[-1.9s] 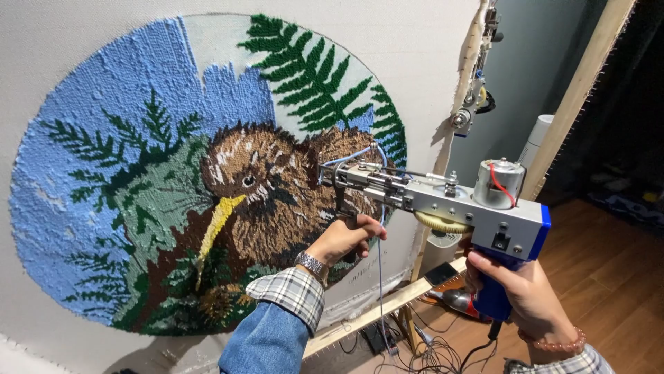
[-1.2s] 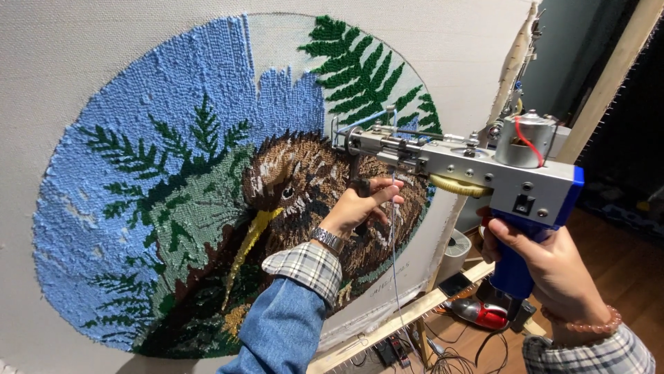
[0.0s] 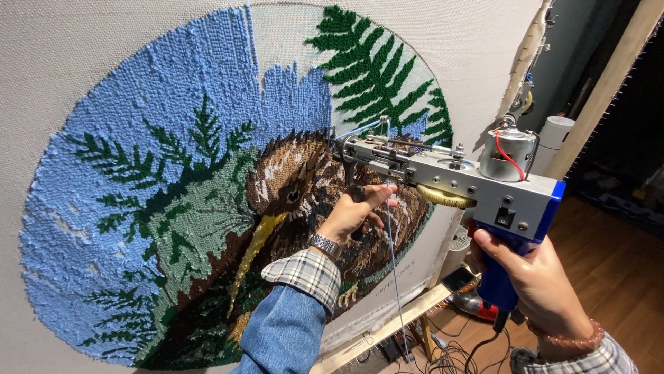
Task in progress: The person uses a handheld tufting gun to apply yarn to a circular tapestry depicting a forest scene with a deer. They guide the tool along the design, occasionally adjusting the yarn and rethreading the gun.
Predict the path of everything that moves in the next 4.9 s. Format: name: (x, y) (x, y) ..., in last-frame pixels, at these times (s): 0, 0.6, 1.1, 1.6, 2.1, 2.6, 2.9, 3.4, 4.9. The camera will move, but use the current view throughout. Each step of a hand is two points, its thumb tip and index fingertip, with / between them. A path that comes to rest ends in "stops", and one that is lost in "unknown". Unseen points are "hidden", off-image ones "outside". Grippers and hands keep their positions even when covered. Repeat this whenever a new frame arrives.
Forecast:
silver and blue tufting gun: (463, 186) (442, 190) (410, 196) (413, 202) (418, 191) (420, 189) (420, 188) (425, 171) (436, 156)
light blue yarn strand: (389, 216) (382, 212) (374, 217) (380, 218) (385, 215) (374, 210) (388, 214) (378, 201) (396, 186)
left hand: (387, 188)/(395, 188) (378, 182)/(382, 181) (364, 186)/(365, 183) (364, 184)/(363, 184) (367, 178)/(368, 183) (366, 171)/(369, 169) (366, 169)/(364, 169) (369, 159)/(371, 154) (369, 134)/(378, 142)
right hand: (480, 235)/(482, 222) (451, 245)/(456, 216) (413, 252)/(410, 245) (417, 252)/(415, 234) (416, 239)/(420, 252) (418, 236)/(424, 247) (419, 237)/(421, 250) (424, 226)/(422, 218) (434, 211)/(427, 198)

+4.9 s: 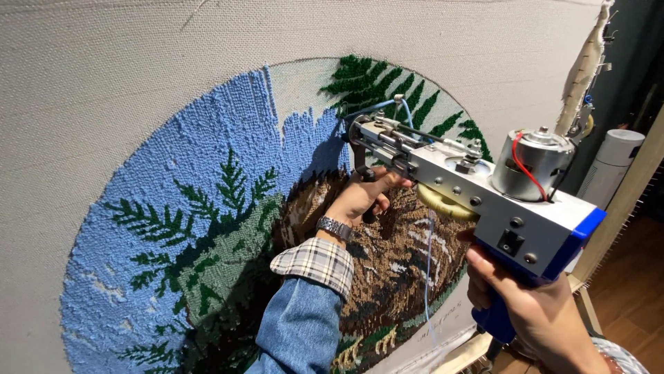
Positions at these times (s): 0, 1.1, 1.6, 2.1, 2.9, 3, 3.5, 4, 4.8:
silver and blue tufting gun: (473, 197) (545, 233) (527, 252) (531, 264) (540, 268) (540, 270) (558, 272) (558, 274) (550, 275)
light blue yarn strand: (430, 229) (448, 249) (451, 261) (454, 271) (460, 275) (462, 277) (475, 278) (481, 282) (481, 283)
left hand: (395, 174)/(407, 181) (443, 228)/(454, 218) (351, 190)/(338, 180) (361, 175)/(353, 172) (349, 152)/(344, 147) (355, 148)/(344, 142) (341, 144)/(341, 145) (349, 145)/(344, 139) (346, 150)/(340, 142)
right hand: (475, 264)/(466, 248) (552, 303)/(565, 304) (560, 343)/(551, 301) (555, 342)/(566, 301) (556, 332)/(569, 334) (558, 333)/(567, 327) (576, 340)/(563, 315) (576, 342)/(561, 316) (566, 340)/(552, 323)

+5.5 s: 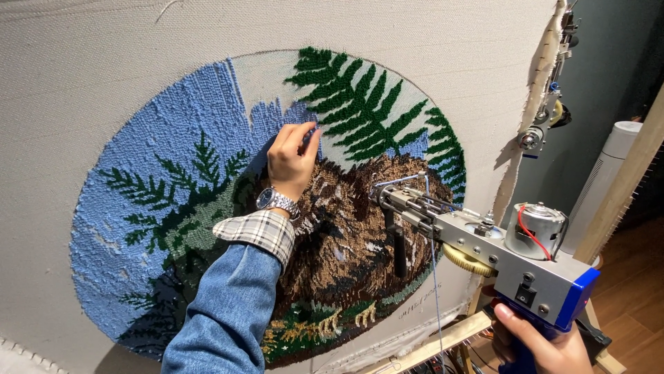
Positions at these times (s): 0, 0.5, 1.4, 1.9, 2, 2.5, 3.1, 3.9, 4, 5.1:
silver and blue tufting gun: (488, 250) (495, 254) (505, 259) (506, 260) (507, 262) (503, 263) (511, 263) (475, 226) (472, 226) (450, 227)
light blue yarn strand: (433, 258) (435, 261) (443, 269) (438, 271) (441, 273) (435, 273) (442, 272) (409, 249) (409, 248) (392, 249)
left hand: (319, 133)/(313, 124) (307, 133)/(310, 134) (318, 136)/(311, 129) (316, 133)/(316, 134) (333, 156)/(329, 159) (335, 178)/(328, 159) (369, 242)/(360, 236) (404, 227)/(409, 217) (400, 225)/(402, 209) (394, 231)/(399, 229)
right hand: (497, 310)/(501, 305) (504, 314)/(506, 301) (518, 319)/(512, 305) (519, 326)/(522, 326) (518, 325)/(524, 327) (515, 324)/(509, 319) (520, 322)/(522, 316) (479, 291)/(482, 275) (476, 289)/(472, 273) (444, 285)/(436, 263)

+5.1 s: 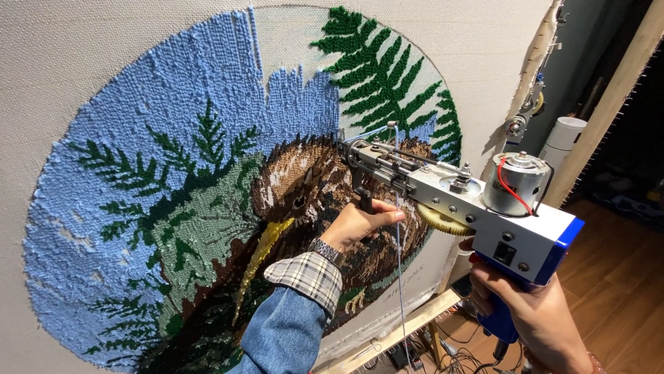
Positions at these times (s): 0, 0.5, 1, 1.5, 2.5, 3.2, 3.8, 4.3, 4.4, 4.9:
silver and blue tufting gun: (467, 211) (453, 210) (426, 203) (424, 211) (429, 205) (427, 187) (436, 174) (477, 180) (491, 184) (486, 202)
light blue yarn strand: (398, 234) (396, 229) (384, 217) (381, 220) (378, 211) (381, 202) (395, 204) (399, 206) (407, 212) (407, 228)
left hand: (403, 216)/(403, 214) (394, 210)/(396, 207) (379, 187)/(374, 190) (374, 193)/(372, 192) (376, 180)/(373, 183) (365, 172)/(369, 172) (378, 154)/(375, 165) (393, 181)/(403, 182) (400, 185)/(408, 185) (405, 207)/(412, 202)
right hand: (474, 268)/(460, 246) (459, 267)/(450, 249) (423, 255)/(423, 248) (425, 264)/(429, 245) (429, 257)/(435, 238) (423, 240)/(420, 230) (431, 234)/(432, 224) (476, 242)/(472, 226) (490, 247)/(471, 228) (487, 269)/(488, 267)

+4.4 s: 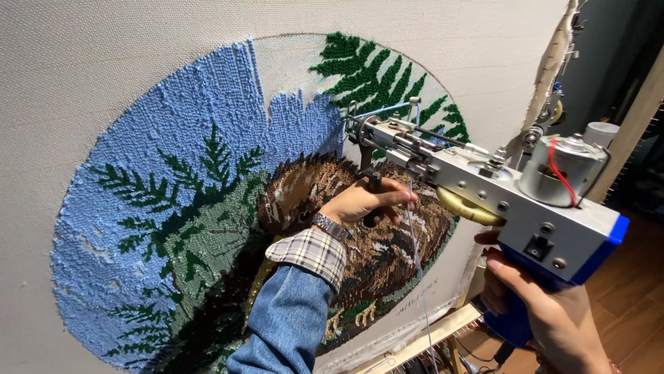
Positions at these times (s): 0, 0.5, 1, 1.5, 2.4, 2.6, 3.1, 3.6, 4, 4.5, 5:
silver and blue tufting gun: (495, 197) (491, 215) (468, 224) (441, 211) (436, 210) (438, 206) (432, 212) (439, 205) (436, 198) (439, 190) (469, 193)
light blue yarn strand: (412, 223) (412, 239) (408, 246) (403, 240) (402, 234) (401, 234) (400, 235) (400, 231) (409, 228) (416, 226) (412, 216)
left hand: (403, 197)/(414, 196) (409, 219)/(418, 214) (403, 224)/(413, 218) (394, 207)/(395, 209) (385, 198)/(388, 202) (388, 193)/(391, 192) (380, 193)/(382, 189) (385, 182)/(386, 186) (380, 179)/(381, 177) (382, 170)/(384, 168) (396, 191)/(406, 179)
right hand: (491, 262)/(473, 242) (489, 284)/(490, 282) (472, 280)/(461, 259) (447, 274)/(448, 261) (435, 267)/(431, 259) (439, 263)/(433, 248) (440, 277)/(448, 251) (444, 262)/(445, 243) (440, 261)/(437, 236) (438, 253)/(445, 222) (469, 257)/(470, 238)

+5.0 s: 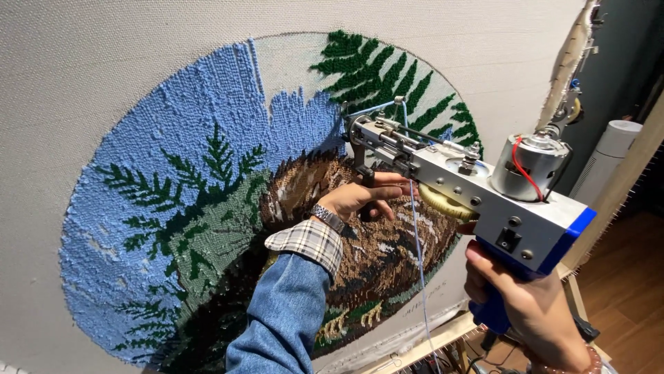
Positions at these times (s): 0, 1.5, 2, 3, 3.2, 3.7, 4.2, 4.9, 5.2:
silver and blue tufting gun: (473, 195) (519, 229) (499, 229) (454, 273) (405, 258) (423, 278) (431, 276) (461, 263) (484, 251)
light blue yarn strand: (415, 218) (428, 248) (420, 249) (364, 170) (334, 173) (498, 197) (396, 305) (378, 276) (402, 269)
left hand: (399, 193)/(410, 180) (428, 234)/(437, 228) (419, 220)/(429, 219) (365, 226)/(364, 231) (339, 237)/(340, 242) (348, 255)/(353, 253) (358, 253)/(361, 252) (380, 244)/(383, 244) (402, 237)/(399, 236)
right hand: (471, 262)/(472, 242) (519, 289)/(526, 292) (502, 286)/(513, 296) outside (531, 339)/(540, 352) (602, 170)/(588, 177) (556, 264)/(540, 268) (470, 307)/(470, 319) (479, 297)/(490, 311)

